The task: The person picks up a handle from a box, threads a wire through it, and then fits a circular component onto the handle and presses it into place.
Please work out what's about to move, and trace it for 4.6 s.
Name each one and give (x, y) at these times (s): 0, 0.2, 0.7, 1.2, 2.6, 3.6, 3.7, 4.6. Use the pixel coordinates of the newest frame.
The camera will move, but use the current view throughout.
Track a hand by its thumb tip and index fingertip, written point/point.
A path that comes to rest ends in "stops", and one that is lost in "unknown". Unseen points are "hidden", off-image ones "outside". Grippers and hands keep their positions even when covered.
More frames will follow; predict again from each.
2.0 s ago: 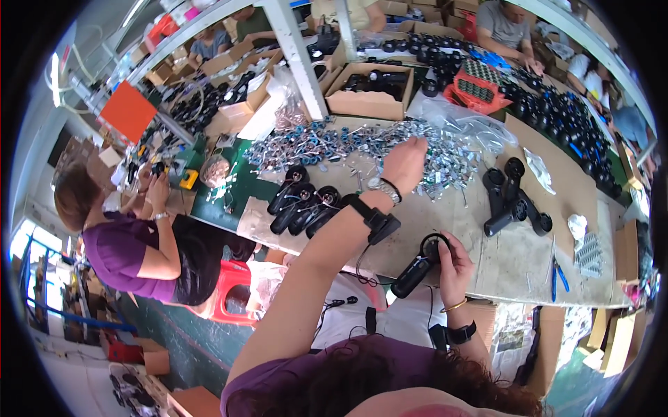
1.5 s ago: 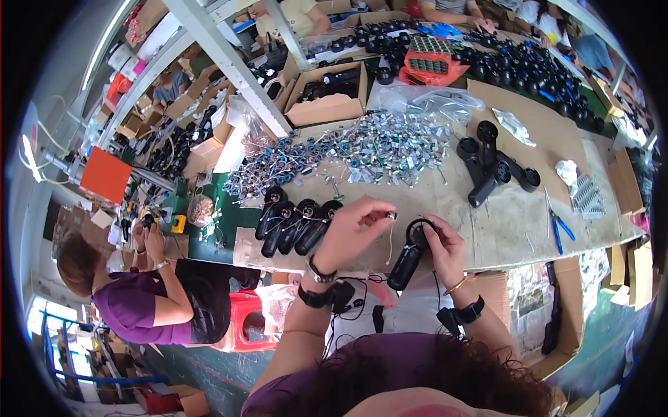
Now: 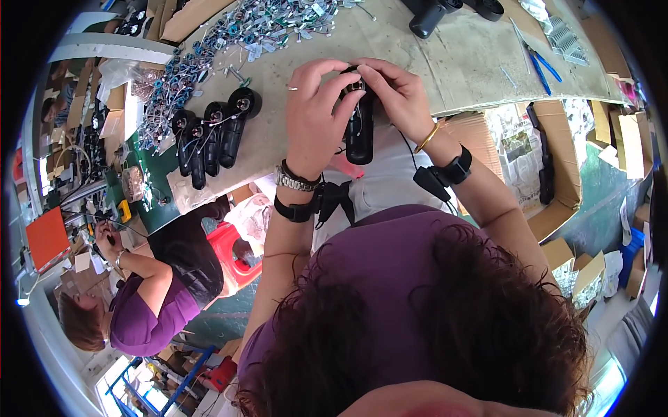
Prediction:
black fan handle: (359, 117) (362, 116) (360, 115) (361, 120) (361, 116) (358, 91) (359, 93) (160, 173)
round motor with wire: (355, 87) (358, 86) (354, 86) (355, 89) (358, 90) (368, 74) (369, 75) (154, 164)
left hand: (359, 92)/(355, 78) (361, 93)/(358, 79) (357, 92)/(352, 75) (358, 97)/(354, 79) (362, 92)/(357, 72) (369, 117)/(361, 83) (369, 118)/(363, 87) (170, 172)/(158, 170)
right hand: (365, 73)/(355, 67) (367, 72)/(356, 64) (364, 75)/(353, 66) (366, 77)/(355, 67) (360, 96)/(354, 67) (370, 73)/(370, 56) (370, 75)/(370, 59) (380, 68)/(373, 68)

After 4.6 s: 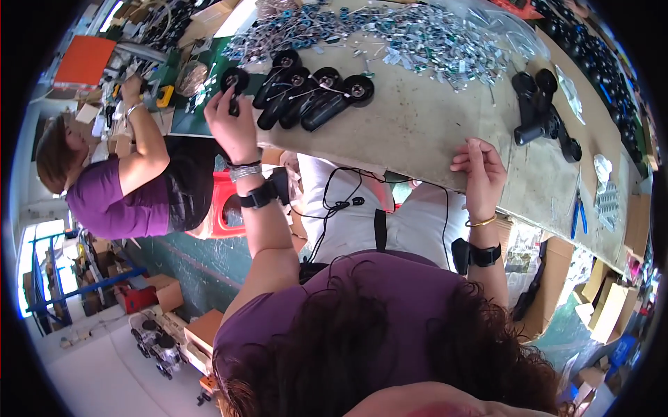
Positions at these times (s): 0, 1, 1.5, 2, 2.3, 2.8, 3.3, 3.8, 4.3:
black fan handle: (233, 92) (247, 107) stops
round motor with wire: (234, 79) (249, 88) stops
black fan handle: (536, 129) (543, 131) (493, 118) (404, 130) (406, 135) (402, 132) (399, 135) (408, 135) (401, 138)
small circuit board with wire: hidden hidden hidden hidden hidden (489, 82) (479, 82) (445, 145) (453, 154)
left hand: (241, 98)/(231, 88) (360, 109)/(366, 96) (440, 150)/(441, 136) (417, 135)/(425, 141) (425, 150)/(425, 148) (421, 147)/(421, 145) (415, 146)/(414, 146) (422, 144)/(423, 141) (418, 147)/(418, 147)
right hand: (474, 144)/(466, 139) (521, 126)/(559, 132) (493, 150)/(510, 114) (491, 96)/(492, 91) (487, 80)/(488, 77) (489, 88)/(491, 86) (477, 97)/(479, 91) (446, 157)/(449, 148) (454, 166)/(458, 156)

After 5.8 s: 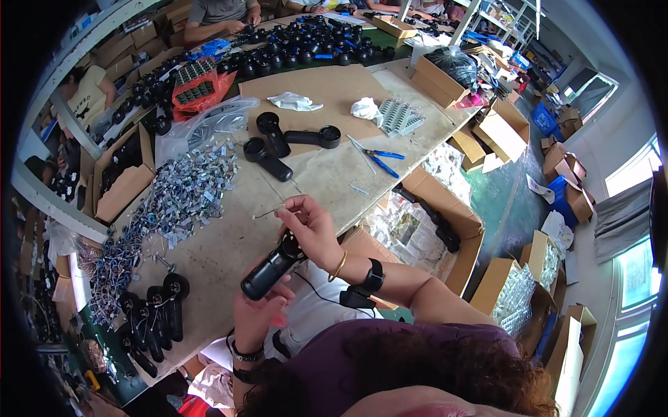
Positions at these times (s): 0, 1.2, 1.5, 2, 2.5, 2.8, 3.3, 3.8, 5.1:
black fan handle: (273, 267) (218, 267) (238, 276) (240, 268) (229, 277) (227, 274) stops
small circuit board with wire: (278, 208) (266, 236) (266, 220) (254, 226) (262, 248) (267, 259) (263, 272) (262, 283) (258, 289)
left hand: (279, 290)/(276, 270) (228, 274)/(222, 263) (251, 278)/(242, 263) (263, 268)/(250, 249) (231, 272)/(233, 251) (227, 273)/(233, 259) (236, 274)/(233, 266) (238, 274)/(230, 266) (243, 274)/(229, 266)
right hand: (279, 216)/(282, 211) (275, 242)/(270, 229) (275, 224)/(274, 214) (260, 231)/(260, 222) (268, 253)/(265, 238) (273, 265)/(268, 253) (271, 273)/(264, 267) (274, 281)/(265, 282) (273, 290)/(263, 290)

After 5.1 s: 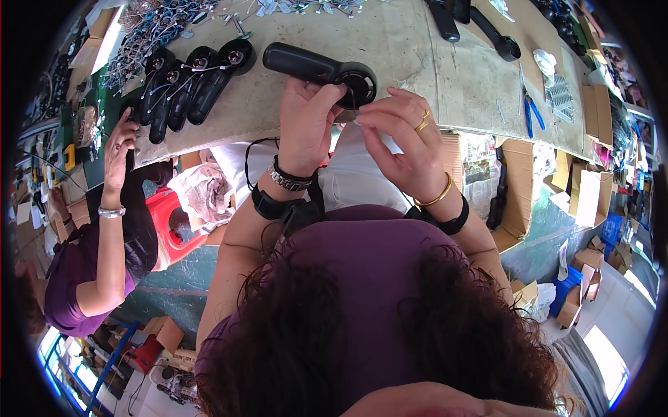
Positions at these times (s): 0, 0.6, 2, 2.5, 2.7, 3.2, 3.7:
black fan handle: (319, 71) (330, 66) (361, 103) (360, 100) (356, 96) (351, 94) (359, 91)
small circuit board with wire: (356, 115) (378, 87) hidden hidden hidden hidden hidden
left hand: (340, 86)/(328, 67) (361, 94)/(341, 57) (347, 88)/(348, 62) (356, 92)/(356, 78) (348, 90)/(348, 77) (346, 87)/(351, 74) (356, 90)/(363, 80)
right hand: (368, 128)/(365, 121) (384, 95)/(385, 85) (391, 78)/(389, 63) (385, 78)/(388, 64) (393, 73)/(388, 62) (390, 71)/(375, 62) (394, 65)/(378, 58)

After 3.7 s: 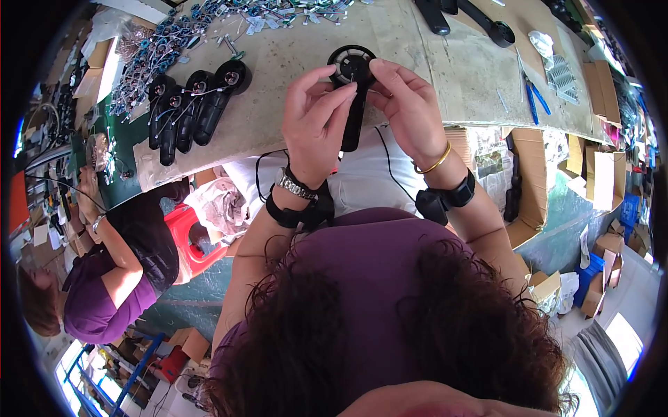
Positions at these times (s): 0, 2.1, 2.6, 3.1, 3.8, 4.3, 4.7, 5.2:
black fan handle: (353, 97) (369, 104) stops
round motor with wire: hidden hidden hidden hidden (346, 71) (370, 73) stops
left hand: (349, 97)/(354, 86) (253, 2)/(253, 6) outside/(254, 1) outside (342, 79)/(344, 62) (366, 79)/(369, 53) stops
right hand: (383, 67)/(368, 62) (373, 75)/(379, 59) (373, 75)/(379, 59) (372, 76)/(377, 60) (375, 73)/(377, 58) (389, 71)/(382, 56) stops

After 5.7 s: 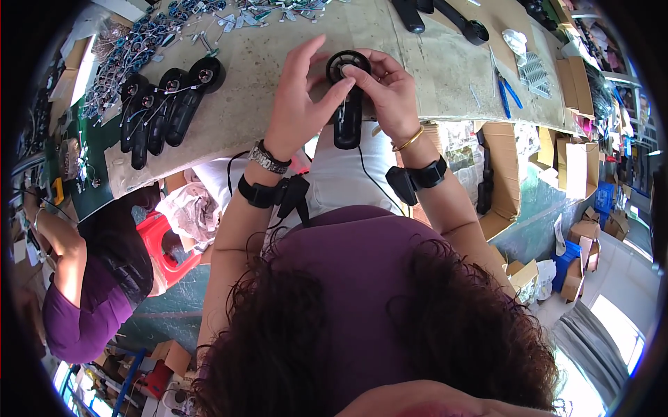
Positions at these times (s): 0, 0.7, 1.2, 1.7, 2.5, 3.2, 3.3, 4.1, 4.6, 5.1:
black fan handle: (348, 99) (348, 103) (350, 103) (348, 100) (282, 65) (108, 147) (108, 143) (104, 154) stops
round motor with wire: (348, 71) (349, 76) (349, 76) (353, 75) (292, 46) (106, 138) (107, 134) (99, 135) stops
black fan handle: (409, 14) (409, 14) (409, 14) (409, 14) (409, 14) (409, 14) (409, 14) outside (221, 78) (241, 86)
left hand: (348, 79)/(334, 47) (349, 91)/(337, 57) (349, 92)/(339, 57) (356, 95)/(345, 55) (287, 83)/(278, 58) (112, 144)/(106, 145) (113, 142)/(106, 143) (270, 86)/(268, 66) (239, 77)/(252, 61) (256, 96)/(257, 81)
right hand: (352, 71)/(354, 53) (350, 77)/(353, 55) (349, 76)/(354, 56) (351, 74)/(355, 56) (369, 64)/(362, 59) (373, 50)/(372, 46) (392, 37)/(396, 32) (403, 16)/(416, 13) (286, 96)/(279, 81) (260, 22)/(260, 13)

